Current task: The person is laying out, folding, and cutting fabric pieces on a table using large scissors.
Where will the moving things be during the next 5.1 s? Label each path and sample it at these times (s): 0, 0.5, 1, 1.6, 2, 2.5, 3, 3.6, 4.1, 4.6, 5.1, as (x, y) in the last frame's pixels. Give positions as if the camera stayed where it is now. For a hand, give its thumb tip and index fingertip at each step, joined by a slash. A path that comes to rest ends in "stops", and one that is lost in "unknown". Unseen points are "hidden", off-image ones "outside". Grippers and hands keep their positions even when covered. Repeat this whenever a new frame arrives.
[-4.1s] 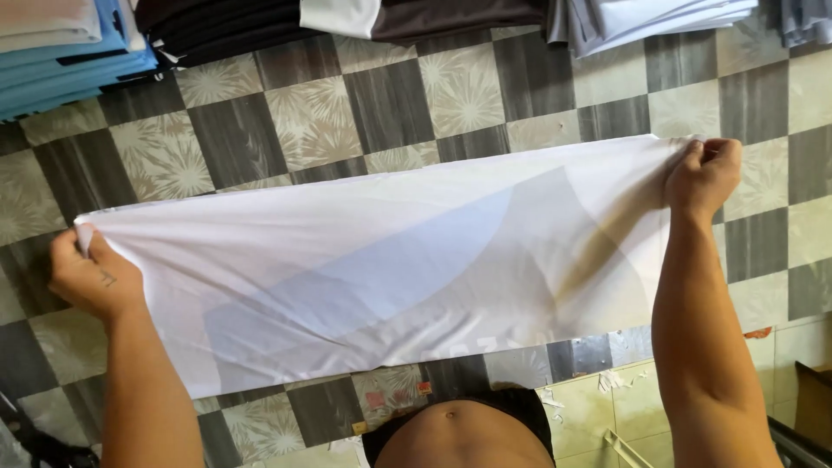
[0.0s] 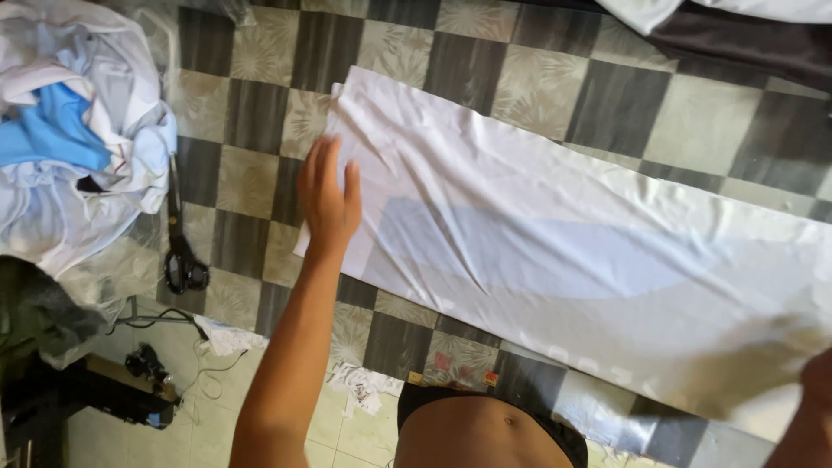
white fabric panel with blue and grey print: (553, 260) (582, 269) (522, 285) (554, 285) (567, 280) stops
large black scissors: (179, 241) (179, 241) (179, 241) (179, 241) (179, 241) (182, 222) (267, 326) (321, 412) (328, 414) (337, 384) (331, 375)
left hand: (352, 162)/(340, 139) (344, 261)/(322, 230) (357, 253)/(332, 217) (339, 269)/(309, 248) (291, 290)/(266, 269) (197, 234)/(175, 229) (278, 344)/(287, 342) (318, 426)/(359, 405) (331, 371)/(344, 359) (304, 308)/(301, 304) (304, 306)/(302, 303)

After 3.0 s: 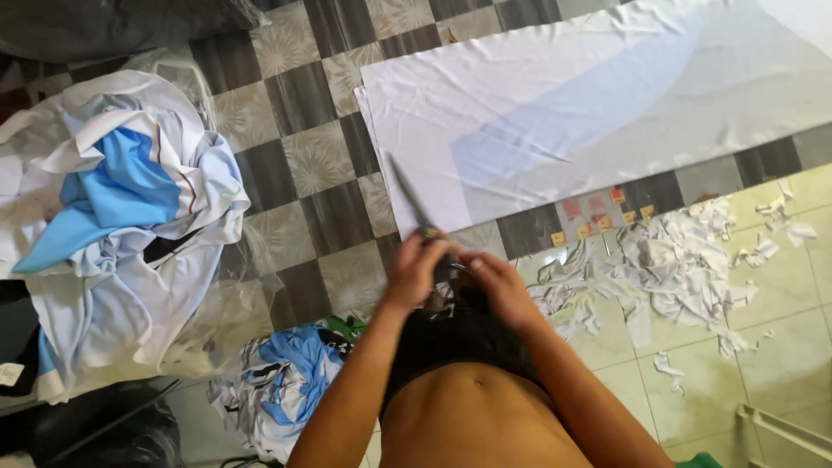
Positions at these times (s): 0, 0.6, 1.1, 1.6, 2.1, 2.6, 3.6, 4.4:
large black scissors: (426, 227) (515, 287) (512, 307) (496, 289) (489, 278) (483, 267) (476, 239) (466, 198)
left hand: (443, 242)/(447, 242) (522, 297)/(545, 252) (499, 246)/(496, 247) (428, 237)/(425, 232) stops
right hand: (466, 265)/(453, 264) (529, 318)/(503, 315) (513, 359)/(505, 340) (493, 313)/(492, 320) (481, 305)/(489, 316) (476, 288)/(485, 305) (463, 259)/(481, 281) (451, 214)/(468, 239)

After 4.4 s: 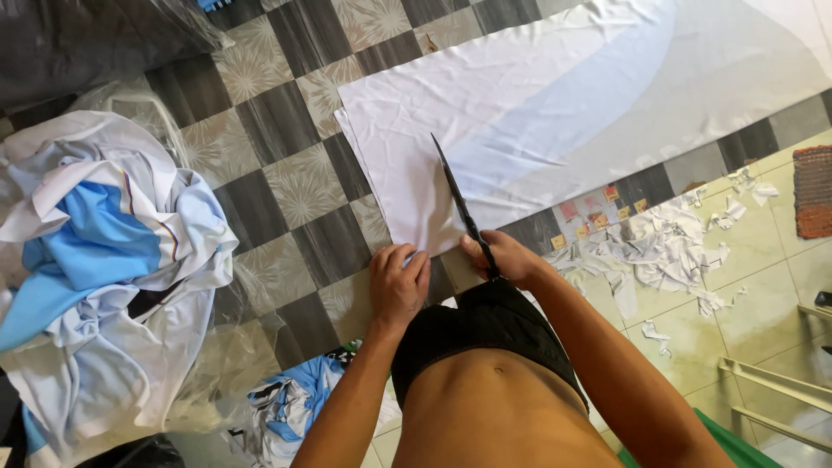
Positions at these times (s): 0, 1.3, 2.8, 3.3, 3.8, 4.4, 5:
white fabric panel with blue and grey print: (591, 114) (591, 114) (614, 89) (603, 82) (590, 86) (574, 99) (574, 99)
large black scissors: (468, 218) (442, 158) (759, 216) outside (805, 166) outside outside
left hand: (428, 259)/(426, 255) (428, 260)/(424, 258) (503, 171)/(484, 139) (538, 141)/(501, 116) (592, 154)/(564, 132) (615, 157)/(580, 145) (609, 159)/(577, 145)
right hand: (455, 236)/(473, 258) (428, 171)/(454, 191) (763, 234)/(737, 254) outside/(823, 220) (803, 185)/(793, 199) outside outside

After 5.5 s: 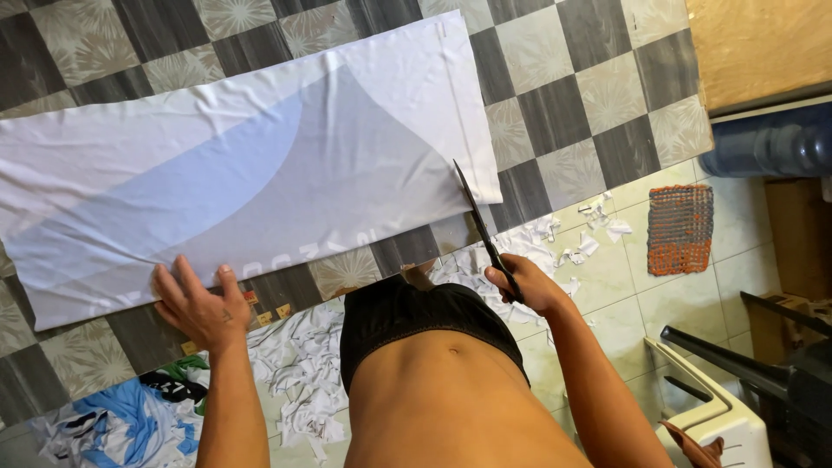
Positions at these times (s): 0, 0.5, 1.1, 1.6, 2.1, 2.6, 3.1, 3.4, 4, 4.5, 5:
large black scissors: (489, 242) (490, 229) (487, 209) (498, 207) (485, 200) (487, 198) (477, 189) (471, 181) (452, 166) (438, 161) (424, 157)
left hand: (225, 269)/(180, 257) (224, 268)/(179, 257) (221, 267)/(180, 263) (227, 276)/(181, 277) stops
right hand: (482, 271)/(496, 281) (487, 261)/(503, 268) (492, 242)/(511, 248) (512, 240)/(532, 243) (500, 236)/(514, 239) (499, 233)/(517, 238) (488, 223)/(506, 228) (480, 211)/(506, 214) (463, 197)/(485, 205) (437, 194)/(462, 200) (418, 184)/(442, 198)

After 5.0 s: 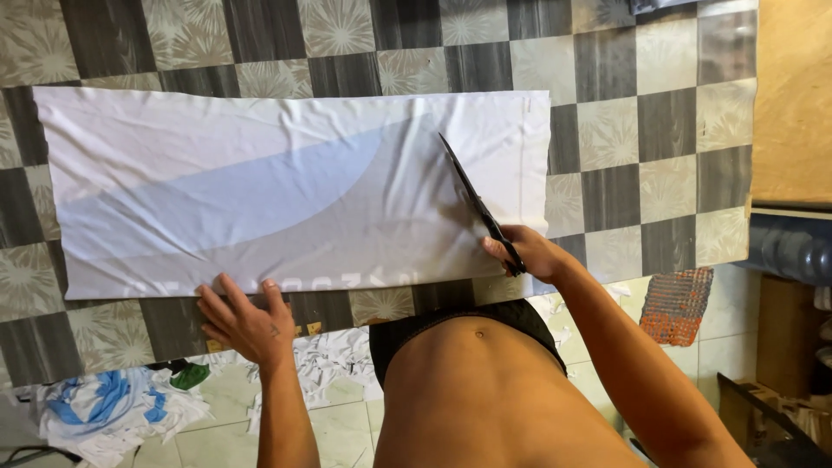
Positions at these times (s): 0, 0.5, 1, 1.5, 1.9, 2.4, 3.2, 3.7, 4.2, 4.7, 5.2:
large black scissors: (485, 213) (466, 199) (452, 191) (443, 174) (485, 157) (525, 152) (505, 109) (503, 108) (495, 109) (486, 113) (471, 116)
left hand: (269, 283)/(223, 277) (269, 285)/(222, 276) (267, 282)/(220, 273) (267, 281)/(221, 274) (294, 277)/(239, 265) (483, 239)/(454, 207) (489, 240)/(458, 214) stops
right hand: (475, 239)/(492, 254) (456, 225)/(473, 242) (444, 215)/(463, 232) (433, 189)/(448, 220) (484, 188)/(502, 199) (545, 166)/(568, 176) (542, 126)/(559, 110) (538, 129)/(559, 108) (533, 127)/(552, 105) (522, 130)/(543, 106) (506, 135)/(526, 109)

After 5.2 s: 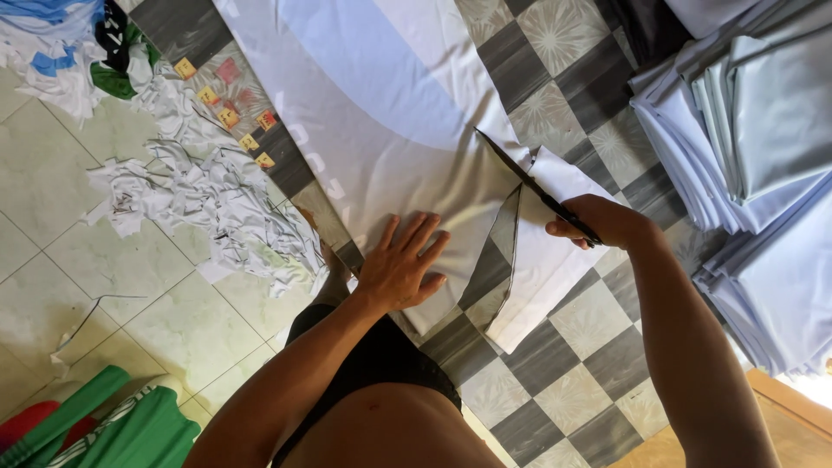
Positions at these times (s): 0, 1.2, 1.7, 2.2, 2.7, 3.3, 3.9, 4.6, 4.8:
large black scissors: (541, 191) (511, 160) (500, 147) (482, 128) (473, 114) (456, 94) (438, 75) (411, 47) (408, 38)
left hand: (443, 275)/(448, 233) (440, 281)/(445, 235) (439, 280)/(444, 235) (437, 281)/(442, 236) (437, 280)/(441, 235) (435, 280)/(439, 236) (433, 280)/(437, 236) (437, 284)/(437, 233) (433, 270)/(432, 213)
right hand: (543, 231)/(573, 235) (514, 202)/(545, 205) (499, 185)/(529, 191) (481, 165)/(507, 171) (472, 155)/(507, 162) (457, 133)/(484, 139) (439, 113)/(467, 122) (414, 89)/(445, 91) (418, 79)/(439, 81)

